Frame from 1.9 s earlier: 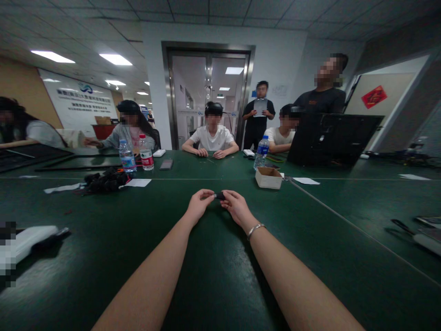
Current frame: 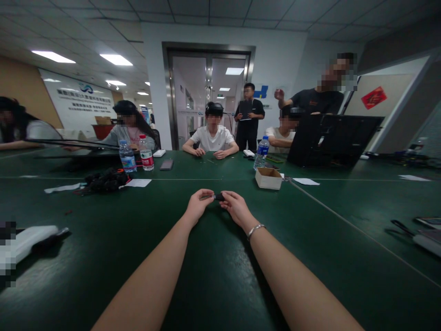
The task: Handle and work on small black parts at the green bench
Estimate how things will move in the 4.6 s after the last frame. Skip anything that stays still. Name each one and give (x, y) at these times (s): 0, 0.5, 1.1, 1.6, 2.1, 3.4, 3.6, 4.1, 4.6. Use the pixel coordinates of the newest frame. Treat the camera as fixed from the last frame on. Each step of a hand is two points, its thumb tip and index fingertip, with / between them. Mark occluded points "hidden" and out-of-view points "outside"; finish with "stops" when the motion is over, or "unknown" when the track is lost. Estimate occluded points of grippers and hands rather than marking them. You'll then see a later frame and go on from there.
small black plastic part: (219, 197) (218, 198) (220, 198) (218, 197) (218, 199) (219, 198) (221, 198) (219, 199) (217, 207)
left hand: (215, 198)/(213, 193) (213, 193)/(212, 192) (216, 193)/(213, 196) (213, 191)/(213, 193) (212, 189)/(213, 202) (212, 190)/(212, 204) (211, 189)/(214, 196) (215, 194)/(214, 198) (214, 196)/(212, 209)
right hand: (222, 193)/(222, 192) (220, 195)/(220, 193) (222, 195)/(222, 192) (222, 197)/(221, 193) (222, 198)/(220, 193) (223, 198)/(221, 192) (223, 197)/(222, 192) (222, 199)/(220, 194) (211, 210)/(212, 208)

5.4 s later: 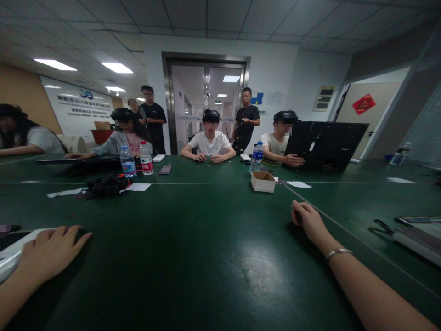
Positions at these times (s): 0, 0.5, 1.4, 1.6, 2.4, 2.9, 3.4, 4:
small silver metal fitting: hidden hidden (290, 212) (288, 211) (283, 208) (278, 205) stops
black plastic part with silver tip: hidden hidden hidden hidden hidden hidden (204, 204) (214, 205)
left hand: (92, 238)/(85, 239) (104, 228)/(110, 227) (208, 212)/(213, 212) (208, 213)/(214, 212) (208, 213)/(214, 212) (208, 201)/(211, 199) (203, 198)/(203, 194) (208, 203)/(211, 201)
right hand: (291, 201)/(292, 208) (286, 202)/(291, 207) (285, 211)/(289, 215) (289, 215)/(291, 217) (287, 214)/(290, 215) (242, 213)/(240, 211) (200, 211)/(203, 208) (210, 207)/(210, 200)

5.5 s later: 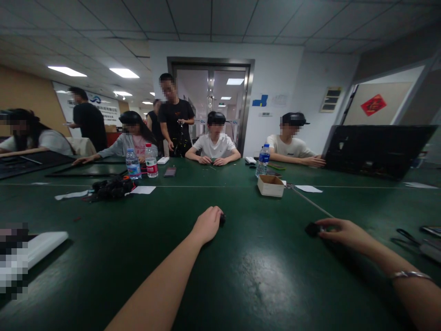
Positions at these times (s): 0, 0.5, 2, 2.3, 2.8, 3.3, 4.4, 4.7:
black plastic part with silver tip: (222, 219) (222, 218) (221, 210) stops
left hand: (221, 211)/(224, 215) (220, 209)/(224, 214) (215, 206)/(213, 203) (214, 205)/(213, 203) (214, 205)/(213, 206) (216, 209)/(214, 206) (214, 206)/(214, 206) (215, 204)/(213, 203)
right hand: (321, 232)/(315, 225) (288, 210)/(282, 206) (215, 212)/(216, 209) (215, 213)/(216, 209) (216, 213)/(216, 209) (216, 212)/(214, 208) (218, 212)/(217, 206) (217, 211)/(217, 205)

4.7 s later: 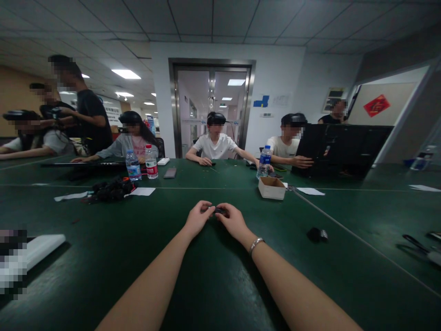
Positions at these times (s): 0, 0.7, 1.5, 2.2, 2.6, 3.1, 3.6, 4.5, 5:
right hand: (217, 214)/(216, 208) (216, 214)/(215, 208) (217, 214)/(215, 209) (219, 207)/(217, 208) (219, 206)/(218, 207) (218, 207)/(217, 208) (202, 195)/(194, 191) (216, 216)/(216, 210) (217, 215)/(216, 209)

